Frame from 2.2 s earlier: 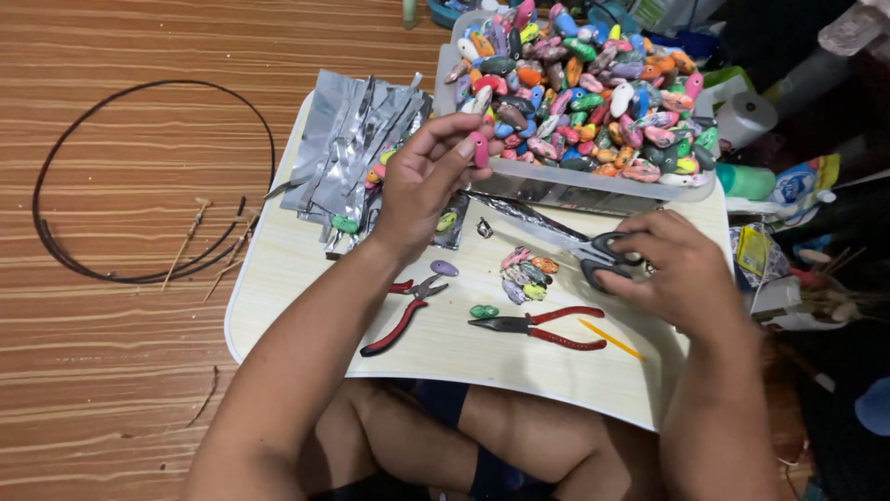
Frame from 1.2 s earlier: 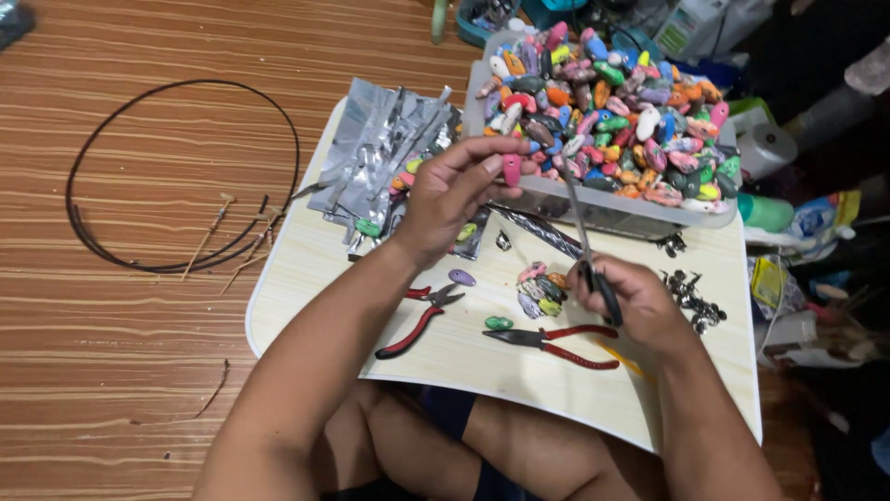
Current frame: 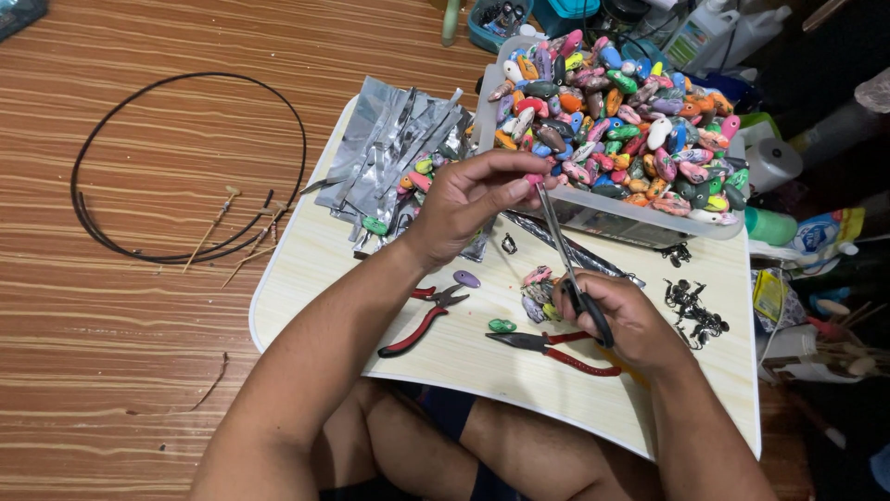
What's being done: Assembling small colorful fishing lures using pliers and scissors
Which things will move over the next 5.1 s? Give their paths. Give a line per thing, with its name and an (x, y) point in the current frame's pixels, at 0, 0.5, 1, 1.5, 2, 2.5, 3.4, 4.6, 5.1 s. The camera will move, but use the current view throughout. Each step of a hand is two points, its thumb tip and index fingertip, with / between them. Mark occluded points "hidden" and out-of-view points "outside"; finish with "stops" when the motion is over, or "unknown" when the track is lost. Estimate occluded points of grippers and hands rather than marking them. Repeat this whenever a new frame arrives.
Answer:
black-handled scissors: (569, 269) (572, 272) (578, 270) (573, 253) stops
pink lure body: (534, 181) (528, 197) (526, 193) (545, 210) (553, 220) (553, 223) (548, 236) stops
left hand: (523, 183)/(541, 161) (524, 187)/(535, 173) (525, 182)/(530, 164) (539, 215)/(541, 191) (548, 229)/(545, 205) (548, 229)/(544, 208) (549, 232)/(541, 203) (542, 230)/(534, 208) (548, 235)/(540, 207)
right hand: (580, 318)/(564, 322) (597, 322)/(573, 329) (611, 320)/(583, 331) (562, 291)/(600, 267) (563, 287)/(607, 267) (561, 293)/(605, 274) (565, 298)/(603, 286) (566, 308)/(604, 299) (564, 306)/(603, 291)

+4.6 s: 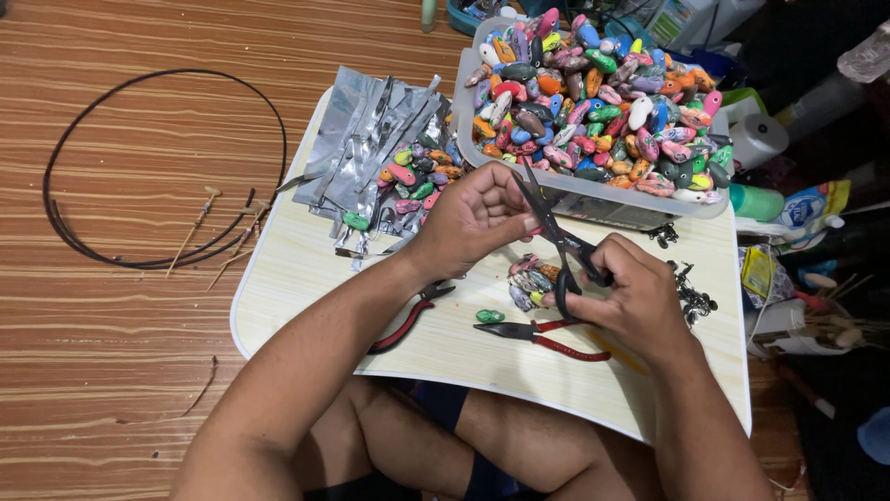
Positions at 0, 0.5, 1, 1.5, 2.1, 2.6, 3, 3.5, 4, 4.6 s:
black-handled scissors: (558, 238) (560, 240) (558, 241) (597, 238) (593, 234) (591, 234) (589, 234) (588, 237) (582, 247) (620, 270)
pink lure body: (534, 228) (533, 232) (532, 229) (535, 212) (534, 197) (530, 191) (530, 192) (525, 188) (523, 195) hidden
left hand: (528, 221)/(519, 197) (534, 226)/(525, 197) (529, 223)/(520, 197) (532, 207)/(537, 189) (543, 210)/(540, 174) (533, 205)/(528, 164) (536, 207)/(535, 168) (532, 201)/(526, 153) (529, 206)/(531, 177) (528, 245)/(534, 237)
right hand: (556, 299)/(594, 288) (553, 297)/(593, 280) (550, 301)/(591, 287) (570, 281)/(604, 270) (568, 276)/(603, 266) (571, 277)/(600, 267) (567, 280)/(597, 268) (567, 285)/(595, 272) (578, 294)/(601, 275) (648, 311)/(658, 280)

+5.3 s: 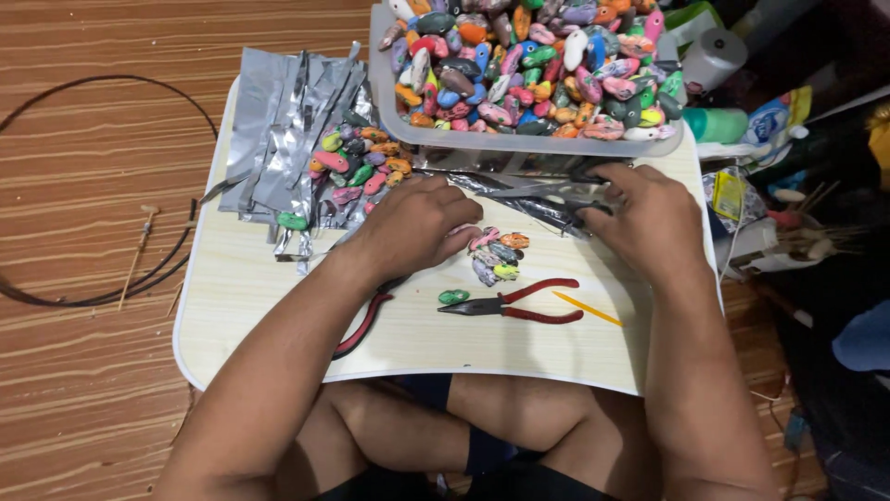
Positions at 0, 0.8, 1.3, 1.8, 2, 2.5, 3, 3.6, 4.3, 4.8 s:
black-handled scissors: (567, 192) (551, 168) (584, 107) (543, 94) (529, 93) stops
red needle-nose pliers: (499, 305) (499, 305) (499, 305) (499, 305) (499, 305) (499, 305) (499, 305) (506, 305) (582, 267) (576, 226)
small black fishing hook: hidden (441, 207) hidden hidden hidden hidden hidden (481, 190) (479, 188) (490, 205)
left hand: (474, 232)/(470, 221) (456, 198)/(460, 190) (482, 214)/(476, 200) (476, 232)/(464, 214) (475, 230)/(465, 213) (474, 224)/(463, 209) (499, 234)/(514, 203) (480, 187)/(492, 145) (472, 210)/(497, 172) (496, 229)/(518, 192)
right hand: (590, 219)/(593, 178) (562, 200)/(589, 176) (575, 157)/(617, 160) (565, 136)/(596, 133) (573, 119)/(605, 122) (584, 229)/(577, 212) (550, 225)/(547, 225) (544, 324)/(537, 283) (595, 300)/(600, 301) (590, 258)/(581, 229)

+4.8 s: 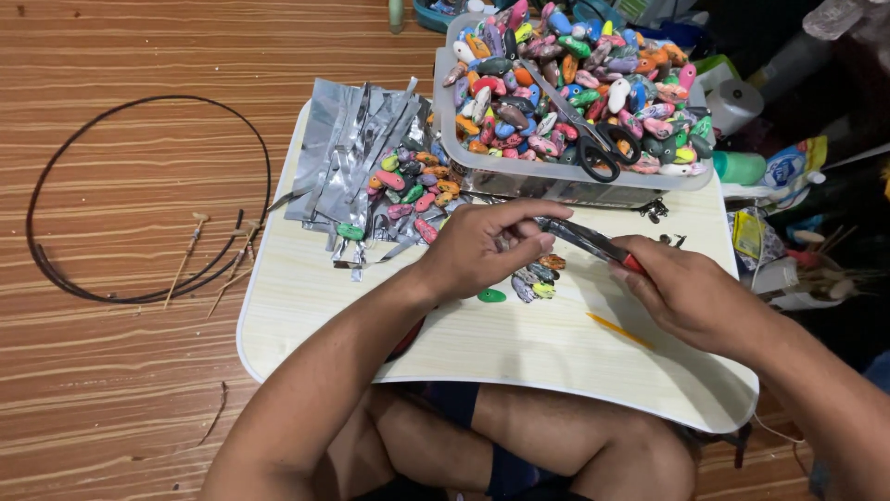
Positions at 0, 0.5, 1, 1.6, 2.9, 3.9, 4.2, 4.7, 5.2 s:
red needle-nose pliers: (609, 249) (611, 252) (612, 256) (609, 269) (601, 231) (589, 238) (609, 240) (606, 248) (606, 240)
small black fishing hook: (540, 225) (542, 234) (543, 238) (543, 246) (552, 261) (544, 225) (533, 231) stops
left hand: (543, 247)/(566, 214) (541, 254)/(569, 223) (541, 256)/(570, 226) (534, 266)/(563, 243) (536, 261)/(544, 232) (542, 214)/(540, 217) (534, 215)/(528, 226) (536, 219)/(527, 233) (534, 224)/(521, 229)
right hand: (624, 278)/(614, 252) (623, 279)/(611, 254) (619, 282)/(613, 256) (611, 296)/(609, 286) (570, 274)/(566, 254) (580, 247)/(576, 238) (633, 261)/(620, 232) (623, 258)/(614, 234) (621, 251)/(639, 234)

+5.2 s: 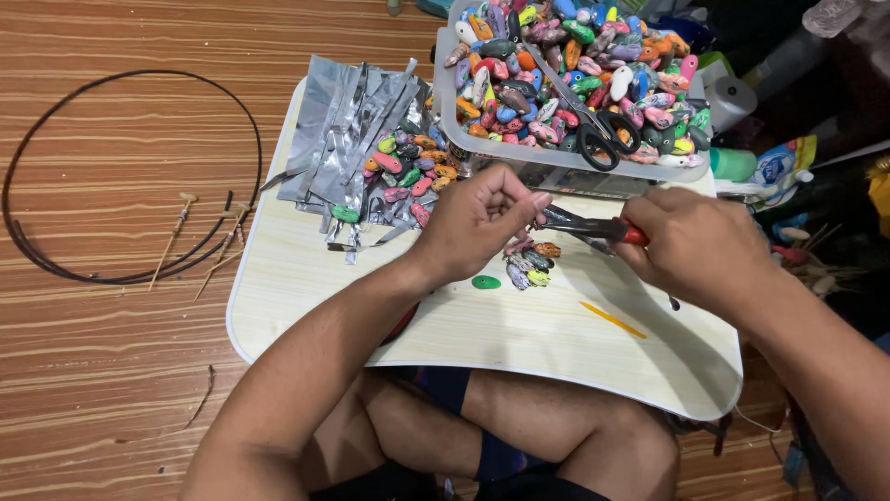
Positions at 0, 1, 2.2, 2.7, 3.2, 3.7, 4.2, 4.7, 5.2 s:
red needle-nose pliers: (610, 230) (610, 233) (618, 176) (595, 182) (609, 238) (609, 236) (610, 245) (608, 258) (593, 219)
small black fishing hook: (538, 217) (532, 208) (559, 209) (539, 209) (548, 210) (552, 217) (550, 220) (551, 233) (513, 157)
left hand: (542, 209)/(529, 214) (529, 189)/(522, 201) (551, 194)/(540, 182) (534, 223)/(556, 186) (545, 230)/(568, 201) (549, 232)/(577, 208) (548, 241)/(572, 215) (537, 249)/(567, 232) (516, 172)/(524, 137)
right hand: (624, 241)/(644, 224) (628, 244)/(632, 220) (575, 198)/(570, 210) (584, 210)/(577, 198) (614, 266)/(602, 235) (614, 264)/(602, 248) (613, 269)/(604, 255) (610, 282)/(609, 272) (599, 242)/(591, 204)

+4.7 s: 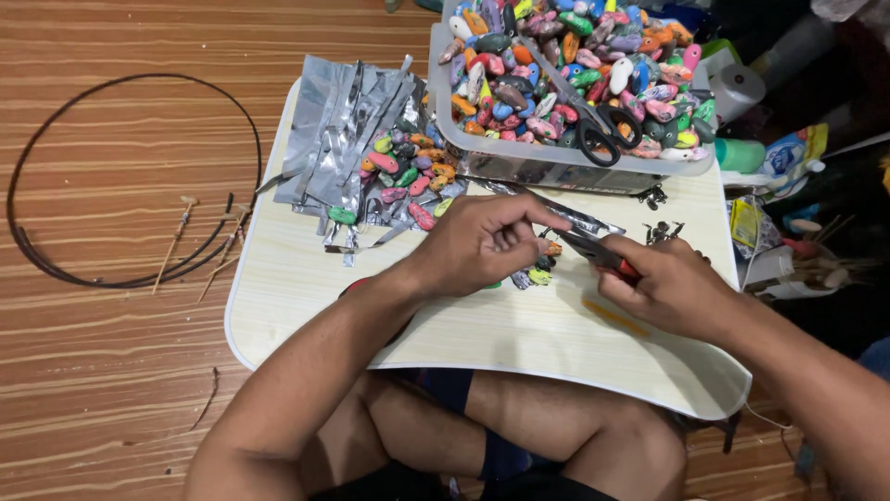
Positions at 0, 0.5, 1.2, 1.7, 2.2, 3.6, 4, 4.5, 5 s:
red needle-nose pliers: (605, 257) (591, 218) (565, 220) (582, 220) stops
small black fishing hook: (544, 234) (504, 157) (512, 155) (509, 147) (521, 152) (503, 141) (514, 155) hidden hidden
left hand: (531, 251)/(560, 232) (507, 172)/(515, 136) (518, 170)/(517, 130) (512, 163)/(506, 117) (527, 172)/(518, 122) (511, 159)/(495, 116) (523, 169)/(516, 143) (533, 195)/(539, 153) (483, 240)/(486, 228)
right hand: (608, 282)/(607, 272) (597, 240)/(589, 202) (569, 238)/(565, 207) (500, 227)/(500, 212) (516, 219)/(514, 202) (597, 184)/(602, 168) (617, 180)/(627, 172) (659, 179)/(663, 179) (640, 186)/(638, 181)

